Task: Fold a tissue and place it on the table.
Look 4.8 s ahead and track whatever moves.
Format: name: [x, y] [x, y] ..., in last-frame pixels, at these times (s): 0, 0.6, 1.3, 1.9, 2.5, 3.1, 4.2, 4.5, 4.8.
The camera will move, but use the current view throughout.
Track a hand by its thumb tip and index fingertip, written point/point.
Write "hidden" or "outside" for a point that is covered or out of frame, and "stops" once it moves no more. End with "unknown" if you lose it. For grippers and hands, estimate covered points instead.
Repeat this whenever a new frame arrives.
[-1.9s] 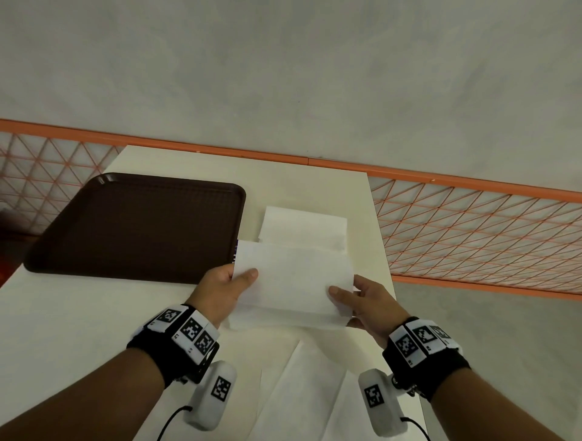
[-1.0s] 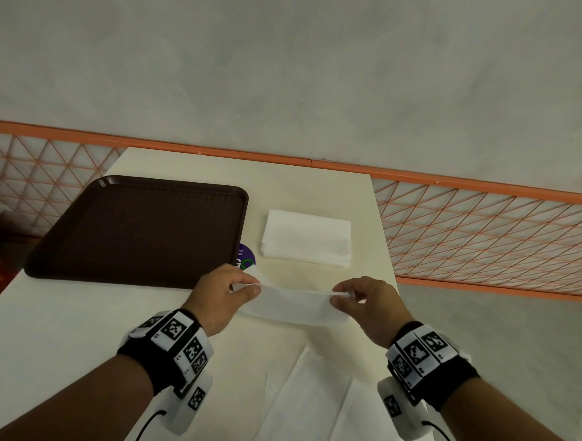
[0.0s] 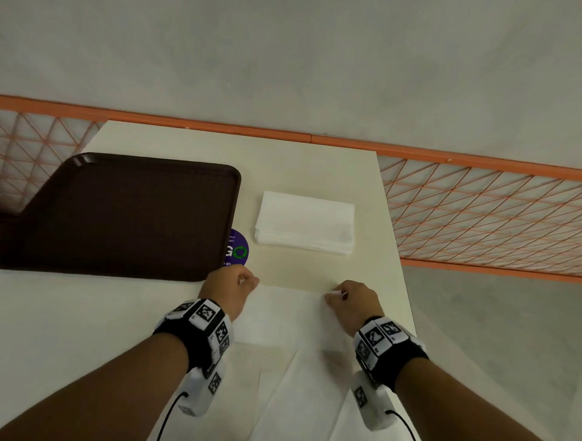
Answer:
white tissue: [289, 317] [289, 307] [290, 318] [306, 228] [305, 220] [307, 218] hidden hidden hidden
white tissue: [307, 398] [307, 398] [307, 398] [307, 398] [307, 398] [313, 403] [302, 329] [300, 328] [290, 322]
left hand: [256, 276]/[251, 277] [275, 318]/[270, 283] [261, 304]/[251, 305] [268, 209]/[258, 219] [270, 201]/[258, 209] [274, 286]/[262, 290] [253, 308]/[259, 307] [259, 303]/[264, 300] [244, 280]/[233, 264]
right hand: [331, 294]/[331, 296] [317, 318]/[313, 286] [318, 312]/[323, 311] [343, 223]/[350, 231] [342, 213]/[354, 217] [305, 353]/[314, 325] [335, 280]/[337, 271] [337, 280]/[340, 291] [339, 303]/[346, 280]

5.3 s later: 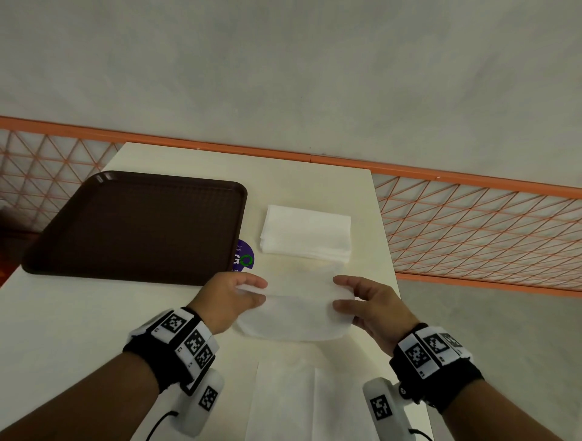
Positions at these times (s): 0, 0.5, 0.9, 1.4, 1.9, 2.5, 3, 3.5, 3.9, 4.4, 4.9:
white tissue: [295, 307] [301, 300] [297, 310] [297, 318] [296, 319] [302, 316] [302, 297] [309, 231] stops
left hand: [265, 297]/[267, 285] [273, 278]/[274, 276] [270, 267]/[275, 266] [268, 280]/[266, 280] [291, 310]/[286, 285] [277, 306]/[265, 298] [267, 285]/[263, 293] [274, 218]/[272, 224] [273, 215]/[267, 221] [274, 218]/[266, 224] [280, 317]/[273, 313]
right hand: [334, 307]/[333, 283] [327, 311]/[329, 288] [329, 295]/[329, 305] [333, 296]/[335, 301] [311, 310]/[309, 286] [327, 315]/[333, 302] [339, 290]/[337, 287] [343, 229]/[347, 232] [338, 226]/[346, 229] [340, 235]/[350, 237] [316, 409]/[316, 369]

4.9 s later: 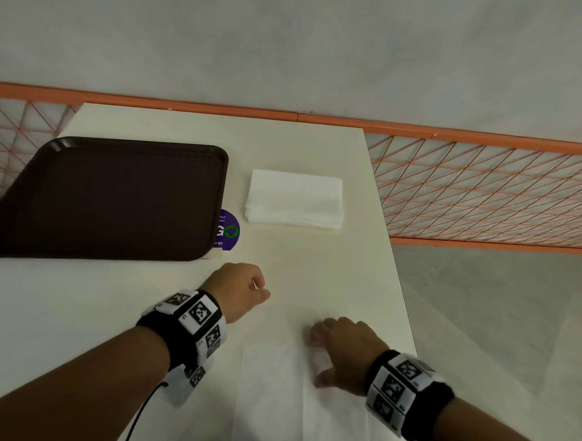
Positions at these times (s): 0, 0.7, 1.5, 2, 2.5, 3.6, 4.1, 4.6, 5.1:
white tissue: [296, 393] [282, 347] [287, 263] [301, 273] [293, 241] [291, 293] [292, 298] stops
left hand: [269, 290]/[262, 286] [265, 302]/[259, 305] [217, 251]/[223, 281] [253, 260]/[256, 260] [243, 233]/[246, 222] [256, 265]/[255, 264] [293, 287]/[286, 262] [278, 287]/[268, 269] [268, 276]/[266, 272]
right hand: [310, 379]/[310, 340] [299, 323]/[301, 309] [314, 247]/[313, 260] [333, 239]/[332, 244] [337, 234]/[353, 199] [333, 265]/[334, 268] [301, 288]/[296, 269] [317, 286]/[317, 264] [323, 281]/[323, 280]

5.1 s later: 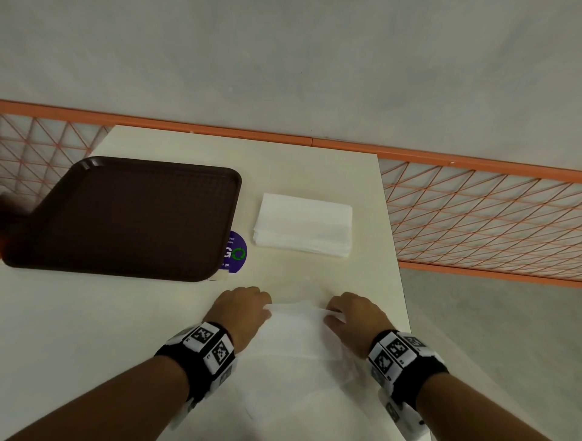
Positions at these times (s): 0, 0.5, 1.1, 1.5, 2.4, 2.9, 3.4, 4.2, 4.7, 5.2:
white tissue: [295, 329] [296, 301] [305, 228] [303, 223] [303, 219] hidden hidden hidden hidden hidden
white tissue: [291, 382] [291, 382] [291, 382] [291, 382] [290, 322] [276, 346] [272, 344] [285, 358] [280, 353] [269, 335]
left hand: [270, 303]/[269, 298] [260, 289]/[265, 290] [268, 210]/[255, 226] [268, 202]/[256, 212] [279, 297]/[266, 299] [255, 329]/[229, 322] [247, 322]/[239, 326] [242, 306]/[251, 296] [228, 282]/[239, 275] [239, 277]/[239, 268]
right hand: [326, 312]/[326, 311] [340, 279]/[335, 289] [343, 219]/[346, 226] [339, 205]/[347, 209] [310, 326]/[311, 309] [308, 324]/[328, 311] [304, 323]/[317, 326] [339, 305]/[333, 298] [353, 296]/[346, 284] [352, 288]/[354, 280]

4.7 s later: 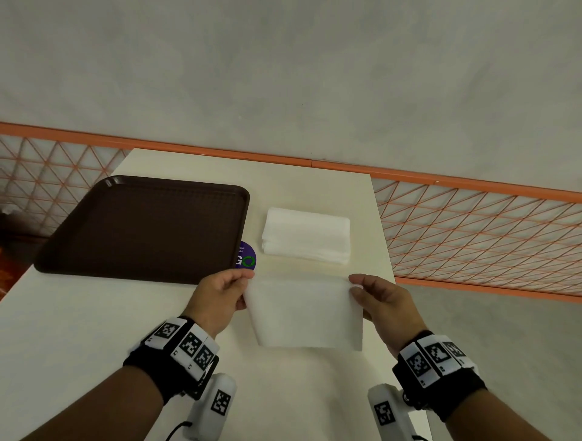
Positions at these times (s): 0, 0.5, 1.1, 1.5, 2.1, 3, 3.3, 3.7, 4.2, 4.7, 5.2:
white tissue: [305, 311] [301, 288] [308, 296] [295, 304] [310, 304] [312, 268] [312, 239] [306, 241] [309, 246] [311, 249] [306, 251]
left hand: [245, 280]/[255, 274] [256, 274]/[256, 266] [280, 262]/[279, 263] [283, 266]/[283, 269] [288, 276]/[288, 262] [277, 238]/[282, 239] [283, 213]/[275, 218] [280, 211]/[271, 213] [287, 220]/[269, 232] [287, 222]/[270, 232] [296, 232]/[274, 231]
right hand: [354, 292]/[348, 282] [353, 284]/[355, 276] [339, 298]/[348, 267] [310, 284]/[308, 282] [320, 276]/[314, 280] [350, 248]/[351, 257] [342, 224]/[349, 233] [339, 215]/[350, 221] [334, 230]/[350, 240] [335, 236]/[350, 248] [310, 240]/[319, 219]

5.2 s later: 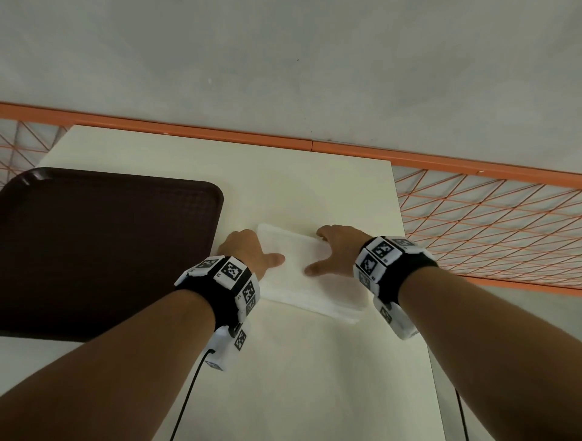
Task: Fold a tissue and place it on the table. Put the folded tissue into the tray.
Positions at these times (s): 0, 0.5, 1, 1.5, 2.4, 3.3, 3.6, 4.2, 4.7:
white tissue: [300, 273] [301, 296] [306, 315] [304, 342] [186, 370] [108, 368] [109, 377] [124, 402] [152, 321]
stack of folded white tissues: [302, 275] [299, 296] [302, 322] [295, 374] [97, 428] outside [28, 430] outside [18, 371]
left hand: [284, 256]/[254, 254] [286, 262]/[259, 245] [262, 258]/[237, 254] [263, 303]/[281, 310] [126, 339]/[148, 335] [57, 323]/[92, 321] [84, 316]/[122, 321] [92, 324]/[134, 327] [78, 298]/[99, 284]
right hand: [304, 271]/[319, 234] [290, 299]/[307, 279] [291, 308]/[305, 289] [293, 337]/[295, 305] [173, 343]/[211, 318] [118, 345]/[128, 339] [148, 355]/[122, 361] [132, 352]/[126, 353] [143, 315]/[153, 308]

